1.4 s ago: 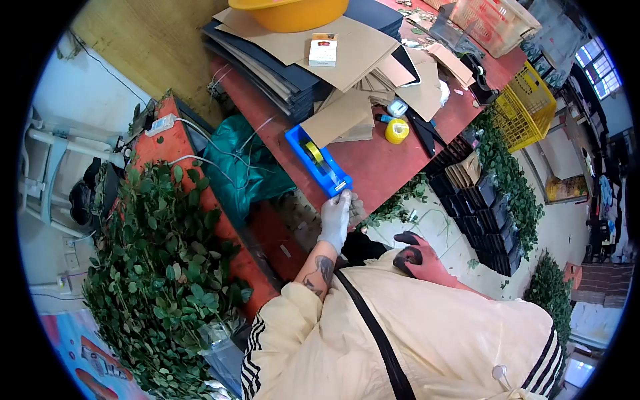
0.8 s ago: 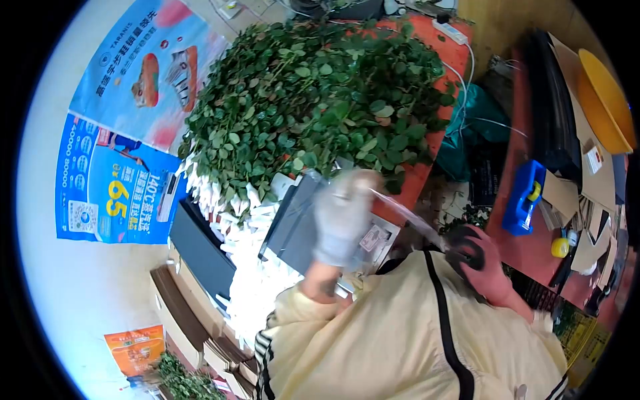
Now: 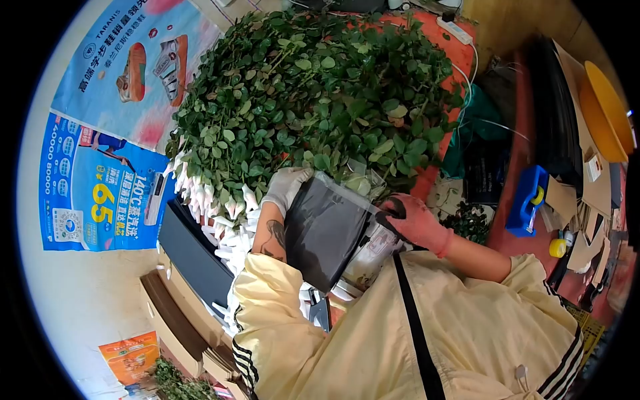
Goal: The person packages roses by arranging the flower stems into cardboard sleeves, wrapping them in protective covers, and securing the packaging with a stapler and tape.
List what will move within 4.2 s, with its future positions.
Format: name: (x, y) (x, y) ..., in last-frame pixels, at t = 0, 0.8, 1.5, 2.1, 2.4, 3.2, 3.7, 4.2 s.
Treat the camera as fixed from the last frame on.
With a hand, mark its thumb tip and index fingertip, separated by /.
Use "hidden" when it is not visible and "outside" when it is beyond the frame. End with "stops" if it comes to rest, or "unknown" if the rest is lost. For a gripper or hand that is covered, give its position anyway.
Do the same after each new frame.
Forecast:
strip of clear tape: (347, 193) (351, 198) (379, 217) hidden hidden hidden hidden hidden
rose bouquet in black sleeve: (326, 226) (318, 231) (322, 234) (313, 232) (314, 233) (320, 274) (309, 278) (301, 218)
left hand: (309, 169)/(310, 171) (373, 226)/(359, 219) (361, 211)/(357, 213) (360, 209)/(355, 214) (358, 227)/(344, 219) (313, 313)/(308, 299) (281, 267)/(292, 242) (274, 291)/(284, 259)
right hand: (384, 217)/(383, 210) (382, 216)/(381, 213) (407, 228)/(406, 223) (377, 214)/(377, 201) (388, 220)/(391, 204) (298, 268)/(295, 263) (314, 280)/(289, 288) (374, 218)/(354, 182)

